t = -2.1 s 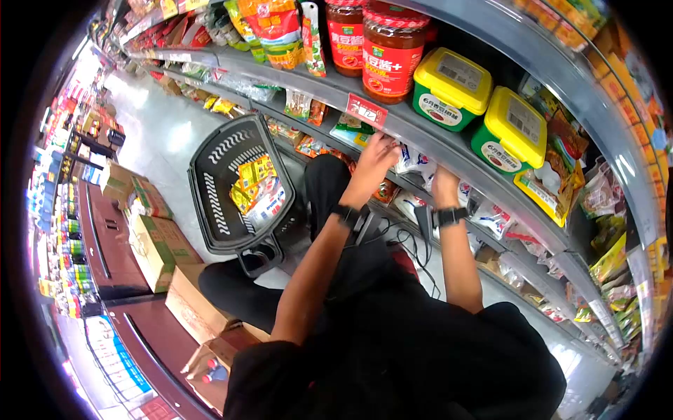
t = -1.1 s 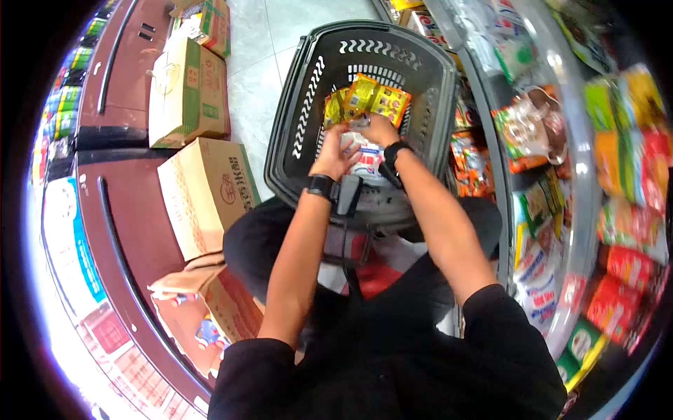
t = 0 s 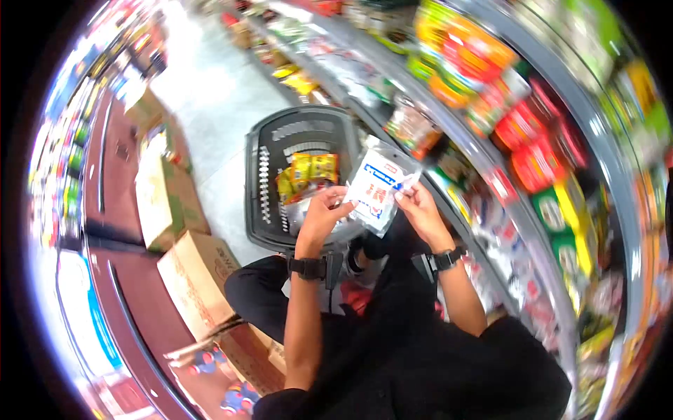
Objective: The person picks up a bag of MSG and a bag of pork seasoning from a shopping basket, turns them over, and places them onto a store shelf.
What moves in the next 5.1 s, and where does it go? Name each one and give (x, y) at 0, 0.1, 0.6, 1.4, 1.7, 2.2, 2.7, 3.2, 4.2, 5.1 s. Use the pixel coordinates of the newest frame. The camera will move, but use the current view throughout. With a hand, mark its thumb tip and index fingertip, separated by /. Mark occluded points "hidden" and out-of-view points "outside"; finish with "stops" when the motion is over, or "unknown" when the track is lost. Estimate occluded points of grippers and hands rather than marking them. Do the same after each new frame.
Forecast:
white MSG bag with blue and red print: (379, 188) (415, 207) (527, 317) (527, 300) (526, 292) stops
white MSG bag with blue and red print: hidden hidden hidden hidden hidden hidden (299, 197) (294, 209) (444, 269) (486, 260)
left hand: (357, 204)/(352, 193) (399, 222)/(393, 210) (521, 335)/(529, 329) (533, 307)/(535, 292) (517, 295)/(518, 277) (322, 238)/(319, 221) (271, 170)/(279, 174) (295, 206)/(303, 214) (415, 310)/(419, 289) (468, 279)/(464, 267)
right hand: (396, 195)/(397, 187) (433, 222)/(437, 210) (524, 319)/(524, 301) (543, 307)/(547, 303) (542, 313)/(548, 309) (433, 237)/(429, 229) (293, 183)/(290, 179) (302, 205)/(302, 203) (428, 254)/(396, 235) (486, 273)/(488, 263)

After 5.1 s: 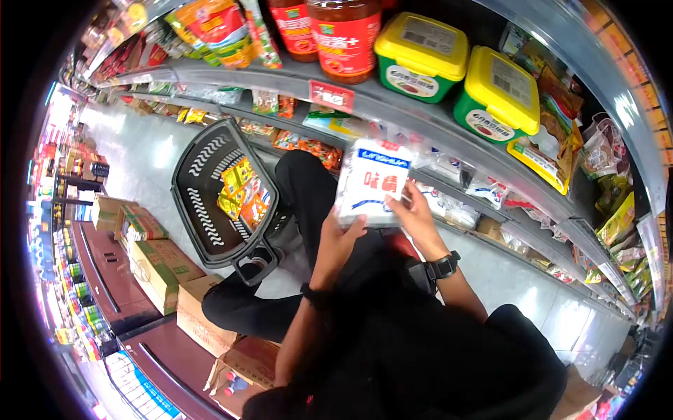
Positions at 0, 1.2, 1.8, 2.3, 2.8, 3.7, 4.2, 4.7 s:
white MSG bag with blue and red print: (374, 183) (445, 159) stops
orange pork rib seasoning bags: (253, 210) (253, 210) (245, 211) (220, 204) (161, 226) (278, 153) hidden hidden
left hand: (363, 215)/(358, 202) (184, 239)/(191, 227) (246, 213)/(254, 215) (222, 211)/(228, 213) (195, 260)/(187, 251) (330, 318)/(254, 271) unknown
right hand: (387, 197)/(391, 182) (201, 204)/(202, 201) (261, 216)/(266, 212) (228, 204)/(232, 204) (199, 222)/(194, 203) (355, 187)/(349, 108) unknown

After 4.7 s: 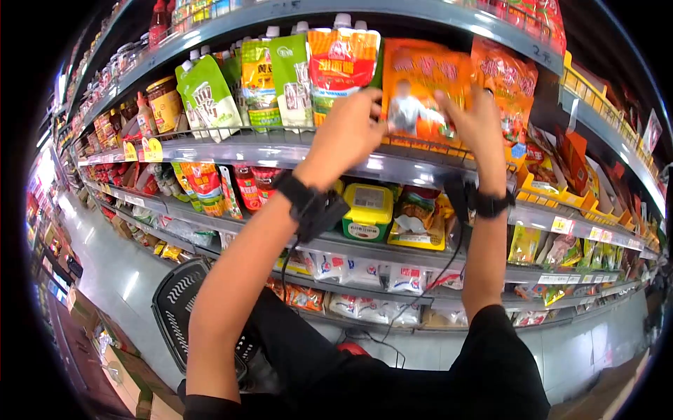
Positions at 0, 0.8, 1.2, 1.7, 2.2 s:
orange pork rib seasoning bags: (424, 92) (420, 92) (408, 92) hidden hidden
left hand: (388, 125)/(380, 96) (385, 114)/(386, 101) (370, 143)/(373, 120) (206, 352)/(204, 346) (181, 318)/(185, 317)
right hand: (438, 90)/(458, 94) (436, 119)/(433, 101) (435, 142)/(437, 114) (209, 320)/(202, 309) (206, 322)/(209, 322)

